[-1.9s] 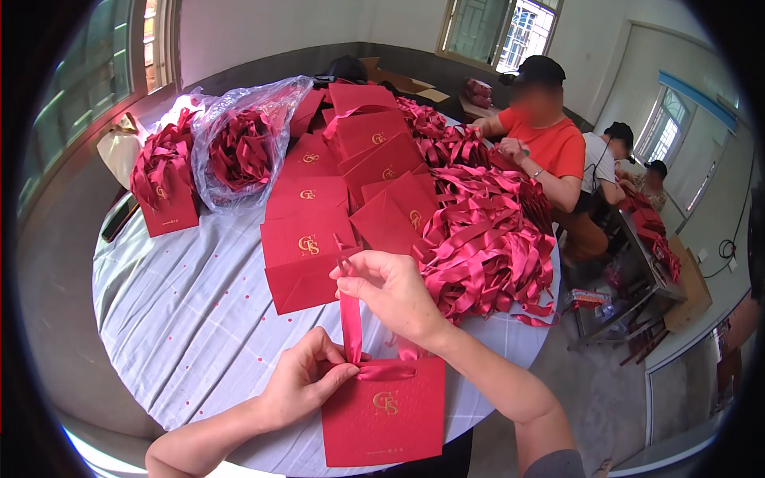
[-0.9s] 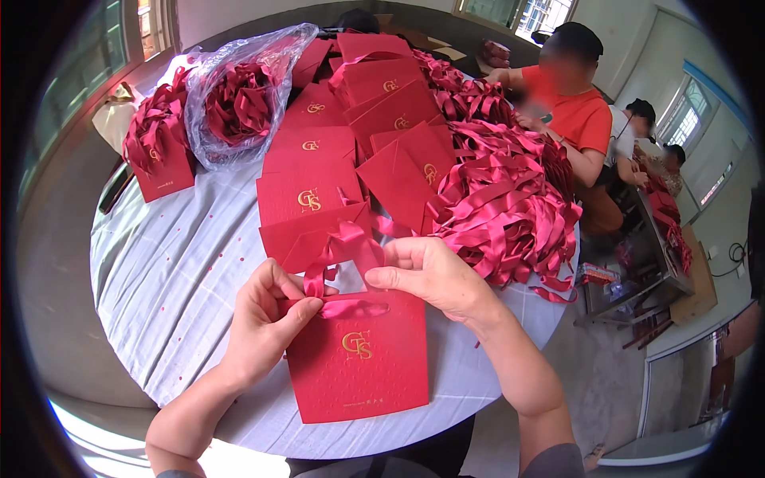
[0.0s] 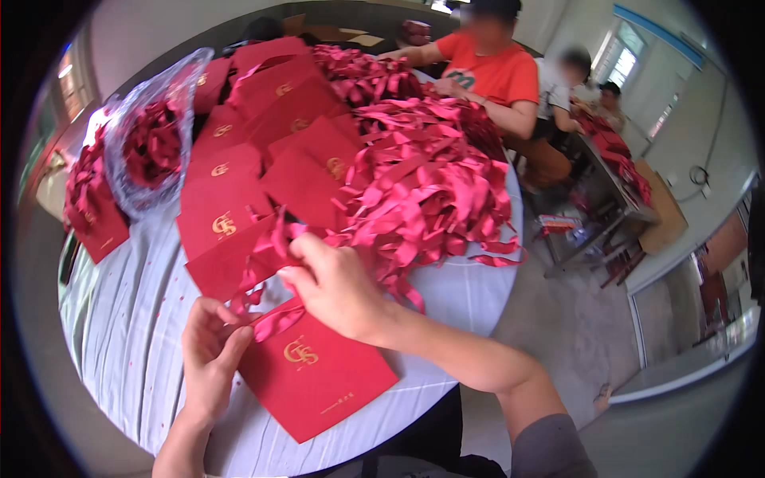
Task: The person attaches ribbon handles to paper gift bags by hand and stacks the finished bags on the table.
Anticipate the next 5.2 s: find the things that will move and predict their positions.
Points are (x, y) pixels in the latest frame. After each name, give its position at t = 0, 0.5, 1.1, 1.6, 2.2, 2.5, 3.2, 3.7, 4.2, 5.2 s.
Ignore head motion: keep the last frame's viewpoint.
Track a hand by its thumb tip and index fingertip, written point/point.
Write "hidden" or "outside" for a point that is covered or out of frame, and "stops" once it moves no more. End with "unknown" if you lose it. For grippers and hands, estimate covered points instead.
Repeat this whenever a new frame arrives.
red gift bag with gold logo and ribbon handles: (313, 368) (317, 370) (302, 354) (306, 356) (275, 349) (281, 364) (302, 361) (310, 362) (258, 347) (100, 283)
left hand: (247, 331)/(231, 321) (253, 334)/(233, 293) (229, 322)/(213, 279) (227, 317)/(212, 279) (230, 317)/(210, 278) (241, 328)/(220, 286) (228, 314)/(222, 276) (227, 313)/(213, 272) (183, 292)/(179, 256) (48, 262)/(52, 244)
right hand: (284, 267)/(294, 255) (280, 266)/(297, 256) (266, 292)/(279, 288) (274, 303)/(282, 301) (263, 294)/(261, 293) (274, 273)/(266, 291) (280, 269)/(283, 282) (274, 267)/(286, 280) (279, 252)/(263, 244) (274, 276)/(248, 279)

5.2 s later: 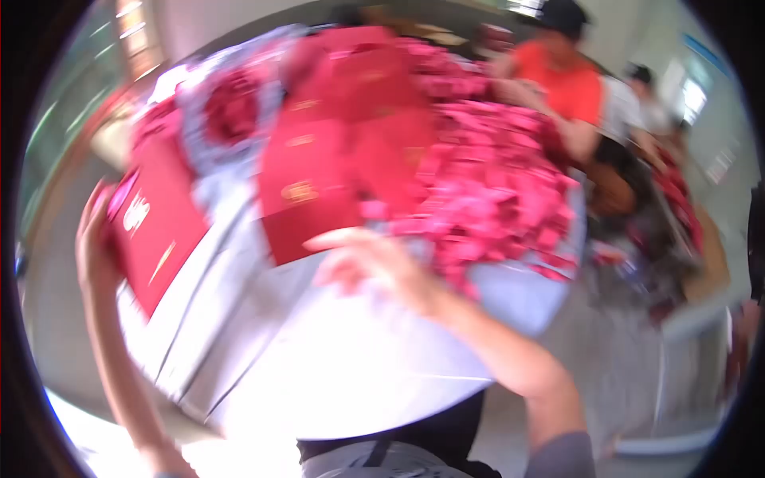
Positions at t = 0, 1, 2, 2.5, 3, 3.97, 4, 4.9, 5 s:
red gift bag with gold logo and ribbon handles: (155, 227) (165, 194) (161, 181) stops
red gift bag with gold logo: (306, 208) (306, 208) (306, 208) (306, 208) (306, 208) (281, 224) (282, 228) (324, 268) (341, 264)
pink satin ribbon: hidden hidden hidden hidden (374, 213) (415, 189) (416, 179) (393, 242) (392, 246)
left hand: (102, 198)/(108, 183) (187, 197)/(132, 185) unknown
right hand: (344, 247)/(315, 246) (329, 266)/(313, 254) (337, 268)/(318, 250) (551, 163)/(628, 132) (387, 228)/(381, 206) (399, 184)/(398, 182) (403, 176)/(401, 174) (370, 244)/(370, 234) (377, 238)/(379, 233)

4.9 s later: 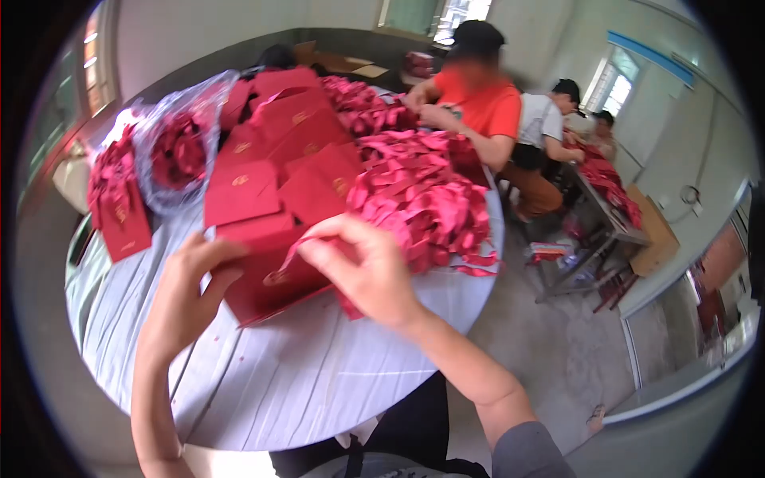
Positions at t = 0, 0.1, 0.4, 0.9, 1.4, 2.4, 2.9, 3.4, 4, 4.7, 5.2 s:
red gift bag with gold logo: (275, 277) (288, 274) (295, 284) (293, 285) (299, 274) (332, 267) (303, 296) (325, 314) (315, 309) (303, 305) (309, 308)
pink satin ribbon: (325, 245) (324, 247) (319, 263) (309, 282) (326, 296) (373, 304) (372, 321) (370, 342) (367, 336) (327, 342) (332, 336)
left hand: (233, 276)/(239, 255) (242, 264)/(247, 244) (251, 272)/(261, 251) (253, 278)/(261, 251) (255, 286)/(262, 256) (265, 287)/(268, 262) (261, 294)/(263, 258) (257, 310)/(250, 255) (262, 309)/(263, 289) (268, 301)/(271, 278) (270, 300)/(273, 283)
right hand: (308, 247)/(307, 241) (313, 242)/(314, 239) (301, 259)/(301, 242) (285, 269)/(289, 266) (282, 283)/(285, 284) (277, 295)/(281, 273) (280, 296)/(286, 284) (284, 294)/(290, 288) (279, 274)/(281, 277) (289, 258)/(290, 265) (273, 255)/(283, 267)

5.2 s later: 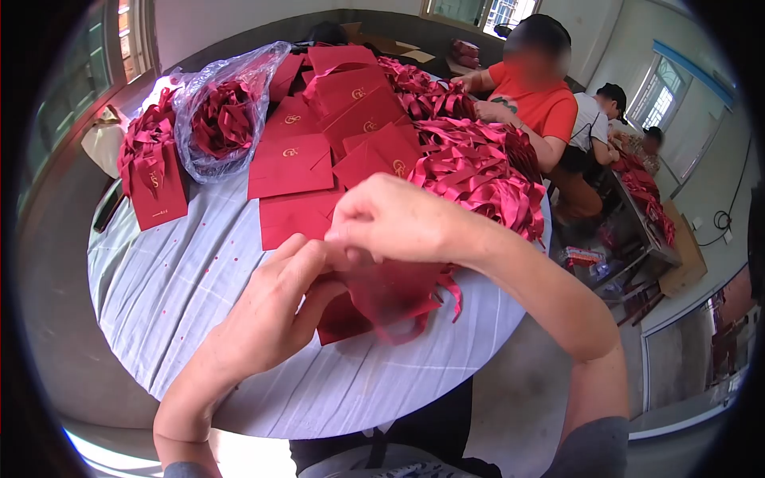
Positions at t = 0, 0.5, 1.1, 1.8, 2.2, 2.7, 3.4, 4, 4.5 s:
red gift bag with gold logo: (371, 296) (383, 295) (350, 262) (344, 272) (350, 276) (355, 267) (364, 271) (395, 280) (405, 280)
pink satin ribbon: (394, 329) (369, 312) (334, 272) (372, 261) (380, 267) (368, 317) (394, 314) (418, 310) (410, 319)
left hand: (331, 286)/(339, 268) (344, 294)/(358, 270) (315, 257)/(319, 238) (296, 237)/(297, 224) (332, 235)/(329, 225) (348, 230)/(350, 217) (362, 250)/(379, 230) (389, 265)/(402, 246) (392, 268)/(414, 239)
right hand: (338, 236)/(345, 250) (305, 163)/(312, 186) (343, 289)/(363, 278) (436, 281)/(434, 273) (425, 263)/(421, 244) (399, 267)/(394, 259) (391, 255)/(393, 263) (410, 264)/(411, 275) (422, 266)/(437, 228)

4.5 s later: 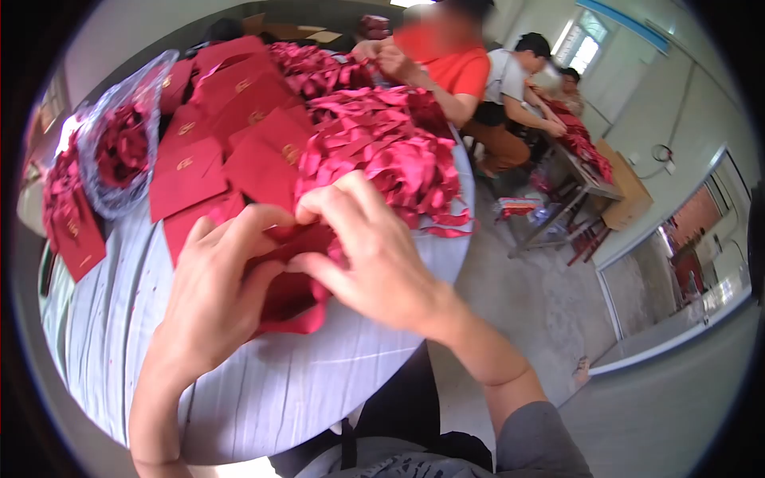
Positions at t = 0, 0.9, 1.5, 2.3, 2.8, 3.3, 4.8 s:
red gift bag with gold logo: (287, 277) (294, 296) (300, 295) (302, 286) (297, 286) (280, 344) (273, 365)
pink satin ribbon: (305, 318) (323, 320) (311, 274) (288, 200) (290, 206) (264, 251) (253, 320)
left hand: (271, 267)/(283, 230) (279, 274)/(274, 247) (281, 277)/(281, 256) (295, 270)/(279, 248) (286, 256)/(274, 250) (249, 302)/(245, 294) (224, 305)/(219, 302)
right hand: (307, 256)/(309, 210) (293, 257)/(303, 250) (282, 183)/(279, 203) (289, 206)/(287, 234) (292, 220)/(286, 231) (261, 247)/(274, 261) (262, 285)/(265, 270)

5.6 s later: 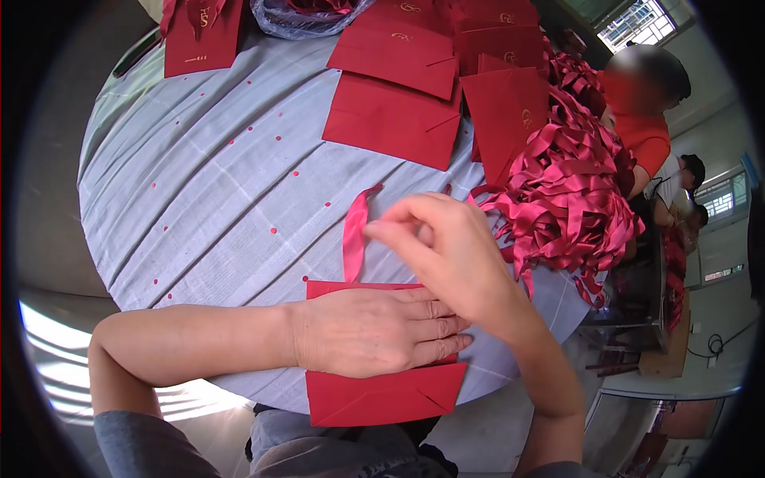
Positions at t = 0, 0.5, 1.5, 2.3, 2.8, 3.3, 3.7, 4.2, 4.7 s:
red gift bag with gold logo: (380, 353) (380, 353) (392, 363) (499, 361) (426, 326) (401, 323) (376, 302) (485, 319) (492, 342)
pink satin ribbon: (355, 245) (344, 240) (446, 264) (568, 299) (408, 272) (354, 295) (345, 260) (539, 253) (437, 286)
left hand: (418, 356)/(460, 335) (415, 359)/(450, 338) (417, 294)/(435, 276) (513, 348)/(498, 311) (376, 296)/(385, 233) (268, 116)/(272, 57) (343, 296)/(343, 265) (488, 332)/(516, 311) (412, 391)/(474, 352)
right hand: (382, 231)/(392, 221) (343, 223)/(364, 219) (522, 295)/(513, 293) (505, 468)/(536, 396) (412, 403)/(447, 366) (381, 398)/(408, 358) (619, 393)/(674, 334) (539, 340)/(558, 308) (507, 356)/(529, 344)

